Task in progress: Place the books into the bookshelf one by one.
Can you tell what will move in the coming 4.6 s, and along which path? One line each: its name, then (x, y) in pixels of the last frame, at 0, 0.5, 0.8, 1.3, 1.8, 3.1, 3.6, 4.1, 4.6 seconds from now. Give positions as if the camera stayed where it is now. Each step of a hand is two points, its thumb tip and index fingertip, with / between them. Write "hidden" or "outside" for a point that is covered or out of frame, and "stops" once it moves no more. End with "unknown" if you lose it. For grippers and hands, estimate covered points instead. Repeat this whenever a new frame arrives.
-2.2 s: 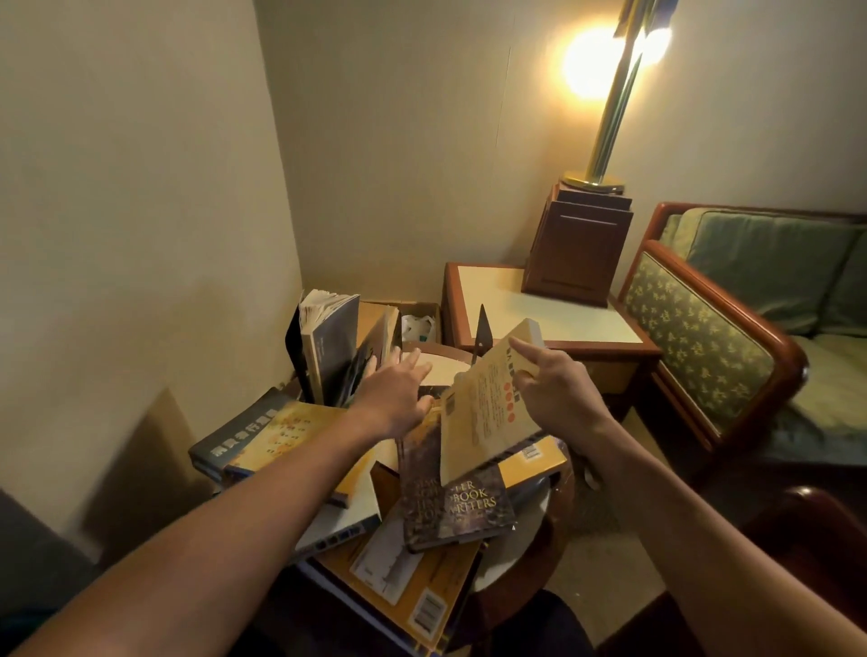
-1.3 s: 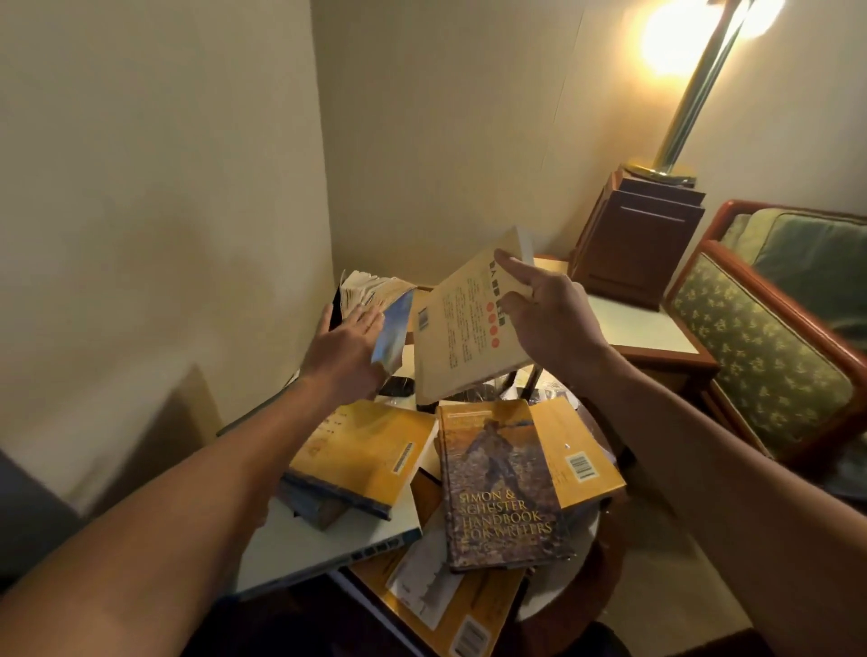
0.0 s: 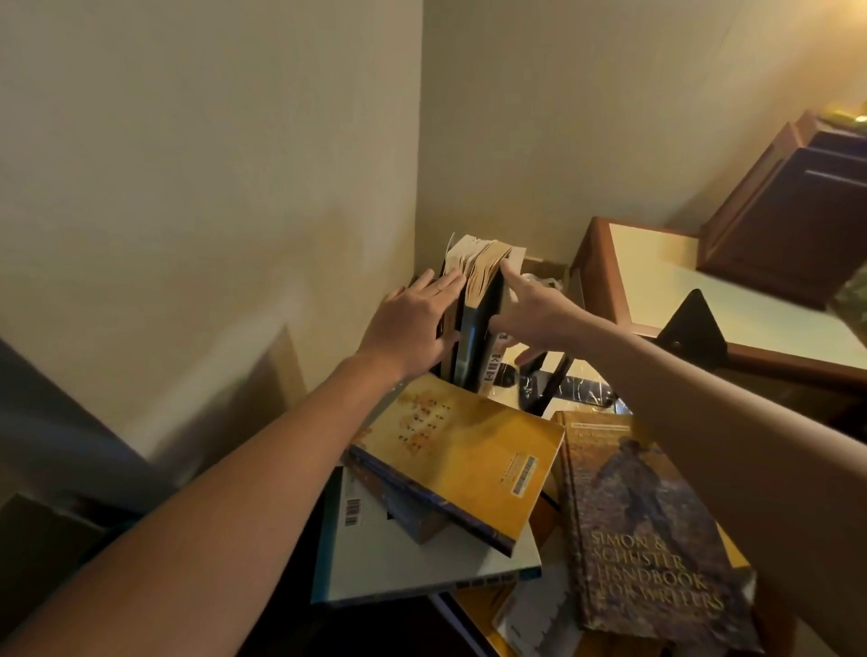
cream paperback with red dots: (499, 325) (504, 318) (491, 316) (488, 316) (505, 317) (664, 372) stops
yellow paperback with dark spine: (458, 458) (458, 458) (458, 458) (458, 458) (458, 458) (451, 487) (473, 507) (596, 515) (775, 509)
left hand: (459, 328)/(461, 268) (479, 338)/(485, 271) (454, 323)/(476, 266) (457, 330)/(473, 266) (468, 342)/(472, 273) (400, 486)/(388, 450) (401, 487)/(399, 429) (506, 437)/(498, 364) (731, 466)/(745, 385)
right hand: (493, 323)/(502, 252) (495, 332)/(499, 254) (475, 345)/(487, 256) (469, 339)/(490, 254) (491, 351)/(524, 258) (491, 507)/(479, 442) (532, 526)/(498, 453) (635, 507)/(617, 401) (722, 450)/(748, 364)

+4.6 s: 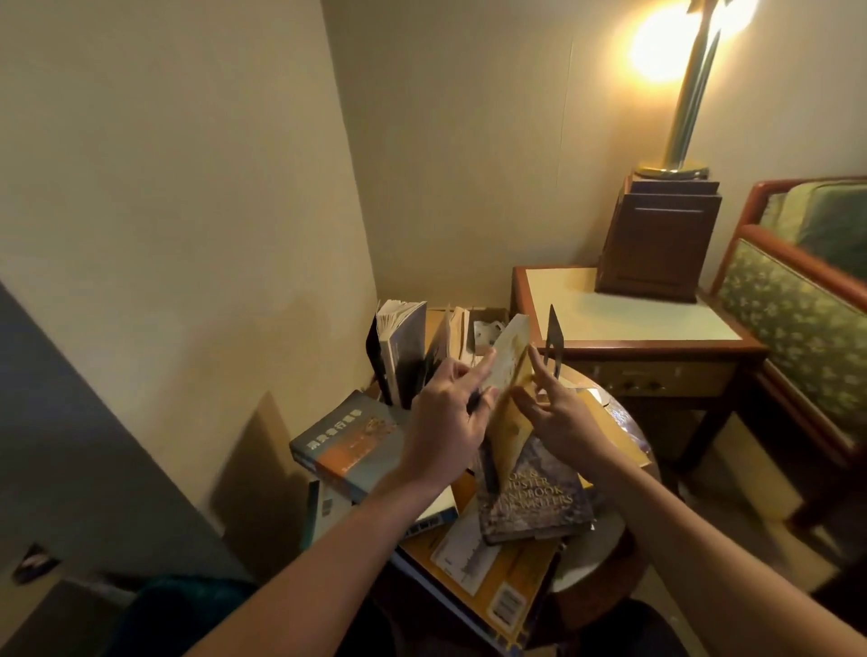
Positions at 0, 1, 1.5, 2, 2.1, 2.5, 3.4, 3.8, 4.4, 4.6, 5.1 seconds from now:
cream paperback with red dots: (461, 341) (461, 341) (459, 335) (421, 348) (416, 347) (410, 331) (403, 354) stops
yellow paperback with dark spine: (507, 400) (577, 409) (527, 389) (482, 383) (470, 377) (442, 345) (416, 357) (411, 355) (416, 354) (414, 355) (425, 354)
worn paperback with blue spine: (439, 345) (439, 345) (442, 335) (400, 323) (395, 323) (391, 320) (390, 352) stops
left hand: (494, 386)/(489, 343) (556, 402)/(550, 374) (473, 393)/(475, 350) (416, 378)/(406, 333) (413, 380)/(399, 332) (411, 372)/(396, 338) (377, 350)/(383, 320) (375, 354)/(378, 318) (380, 349)/(390, 313) (379, 355)/(387, 315) (382, 403)/(365, 357)
right hand: (510, 386)/(527, 338) (587, 384)/(584, 347) (550, 353)/(545, 316) (500, 345)/(491, 309) (488, 337)/(481, 303) (457, 304)/(456, 267) (402, 324)/(404, 315) (389, 320)/(401, 306) (404, 398)/(420, 334) (408, 397)/(417, 334) (414, 408)/(429, 343)

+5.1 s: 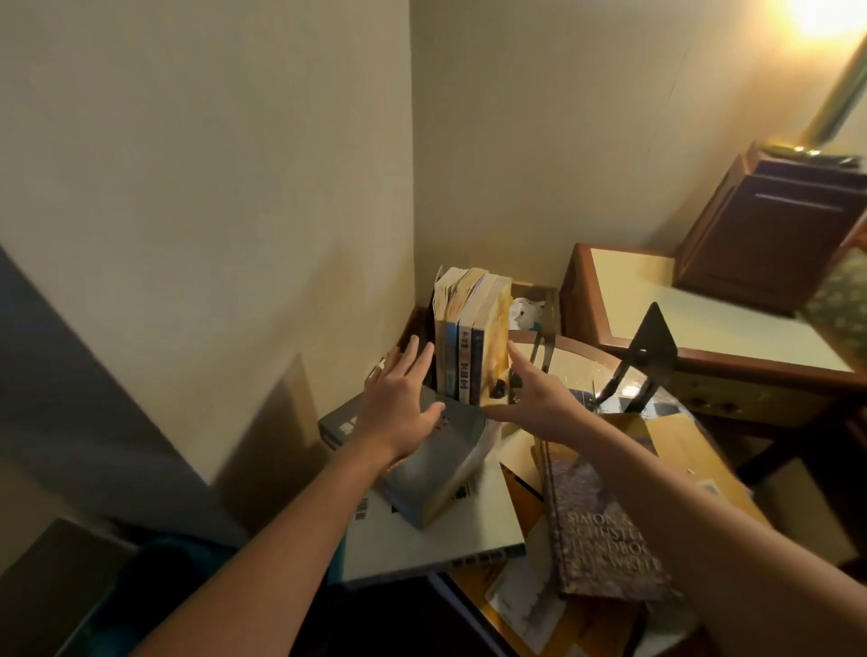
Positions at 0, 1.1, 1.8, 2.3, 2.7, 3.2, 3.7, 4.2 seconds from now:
Simon & Schuster Handbook for Writers: (607, 512) (598, 489) (600, 498) (618, 497) (653, 429) (637, 433) (647, 437) (673, 464)
left hand: (443, 399)/(428, 339) (609, 549)/(580, 480) (617, 519)/(584, 451) (611, 514)/(614, 461) (632, 465)/(627, 347) (645, 463)/(608, 354) (647, 401)/(626, 364) (643, 436)/(676, 412)
right hand: (481, 410)/(506, 331) (622, 548)/(645, 481) (621, 542)/(647, 474) (648, 539)/(692, 463) (672, 480)/(753, 373) (659, 477)/(735, 382) (674, 448)/(736, 364) (723, 422)/(784, 370)

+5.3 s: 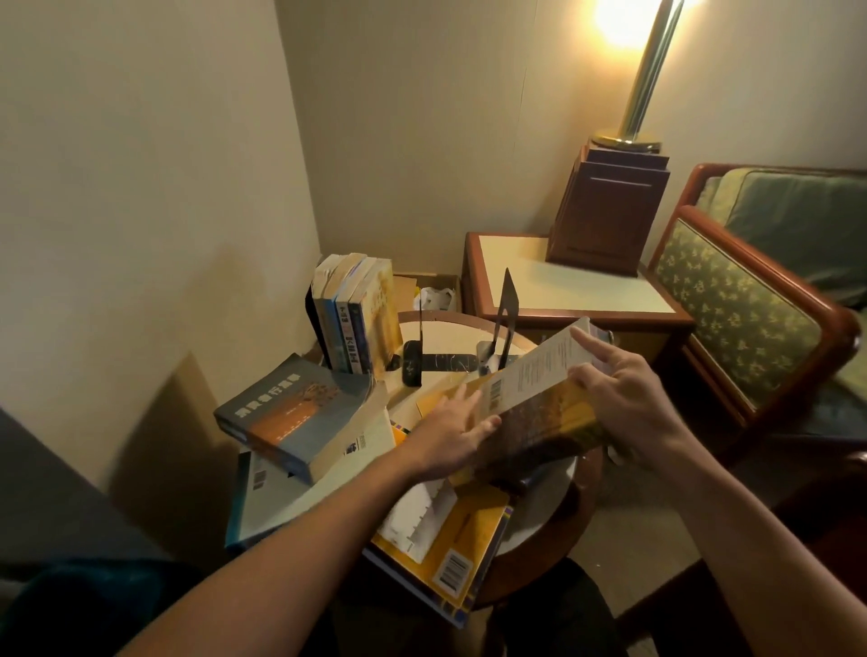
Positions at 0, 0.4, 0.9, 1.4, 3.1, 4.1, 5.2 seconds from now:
Simon & Schuster Handbook for Writers: (535, 404) (507, 345) (443, 243) (393, 272) (372, 311) stops
left hand: (497, 416)/(481, 381) (389, 331)/(383, 273) (369, 344)/(360, 274) (371, 334)/(360, 270) (366, 324)/(362, 266) (323, 357)/(300, 307) (265, 417)/(240, 397)
right hand: (572, 362)/(573, 322) (534, 313)/(536, 267) (478, 214)/(481, 170) (397, 237)/(396, 205) (361, 296)/(375, 297) (347, 325)/(370, 267) (338, 408)/(358, 378)

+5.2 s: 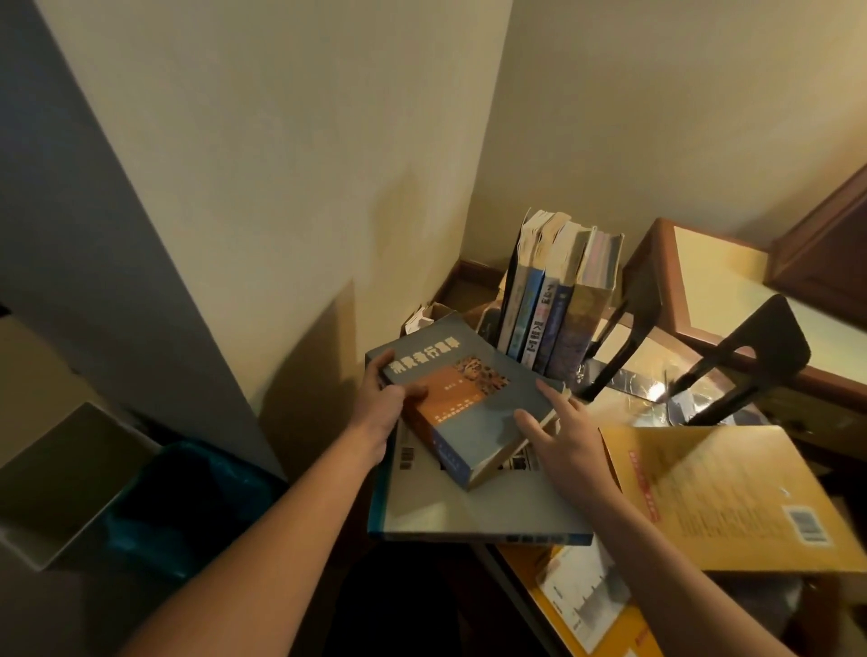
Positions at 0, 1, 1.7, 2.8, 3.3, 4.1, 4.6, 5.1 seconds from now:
thick gray-blue and orange book: (461, 397) (523, 388) (592, 420) (698, 519) (750, 478) (762, 241) (652, 296) (631, 311)
left hand: (427, 388)/(400, 351) (540, 438)/(523, 329) (626, 432)/(624, 402) (657, 533)/(617, 454) (618, 327)/(625, 258) (592, 340)/(609, 255) (582, 335)/(593, 249) (589, 337)/(590, 258)
right hand: (518, 411)/(541, 378) (571, 369)/(579, 312) (650, 390)/(665, 316) (831, 530)/(822, 465) outside (859, 215)/outside (689, 248)/(685, 195) (652, 257)/(656, 214)

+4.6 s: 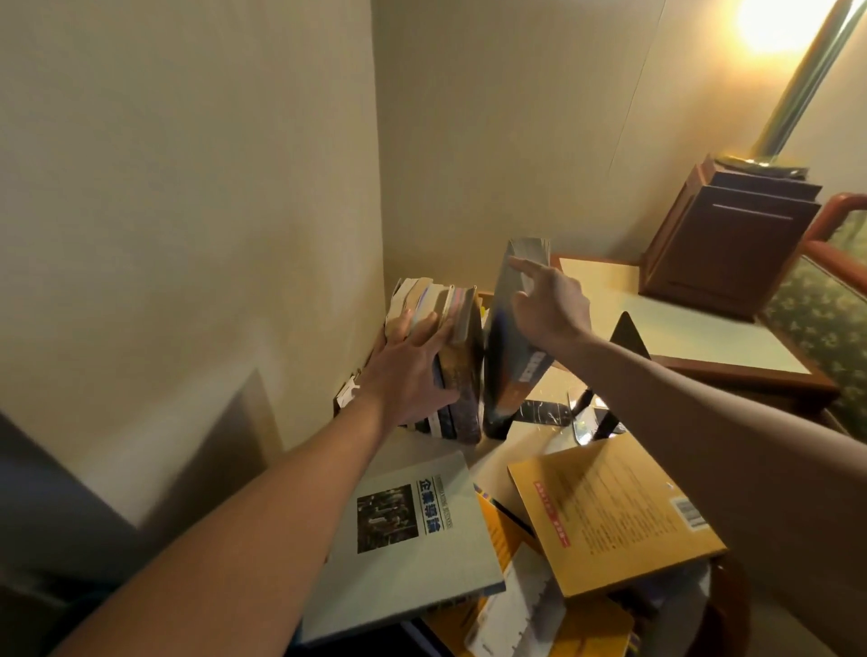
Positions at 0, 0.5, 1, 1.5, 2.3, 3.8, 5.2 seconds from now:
thick gray-blue and orange book: (515, 339) (509, 352) (508, 354) (505, 354) (506, 368) stops
pale green book with teal edge: (400, 535) (400, 535) (400, 535) (400, 535) (400, 535) (396, 558) (654, 480)
left hand: (461, 387)/(453, 310) (469, 387)/(455, 317) (490, 330)/(473, 303) (494, 330)/(476, 303) (461, 501)/(444, 451) (365, 581)/(345, 540) (530, 535)/(480, 474)
right hand: (524, 297)/(511, 254) (506, 306)/(503, 269) (503, 301)/(515, 276) (492, 302)/(508, 273) (558, 479)/(583, 414) (477, 597)/(478, 577) (702, 456)/(716, 363)

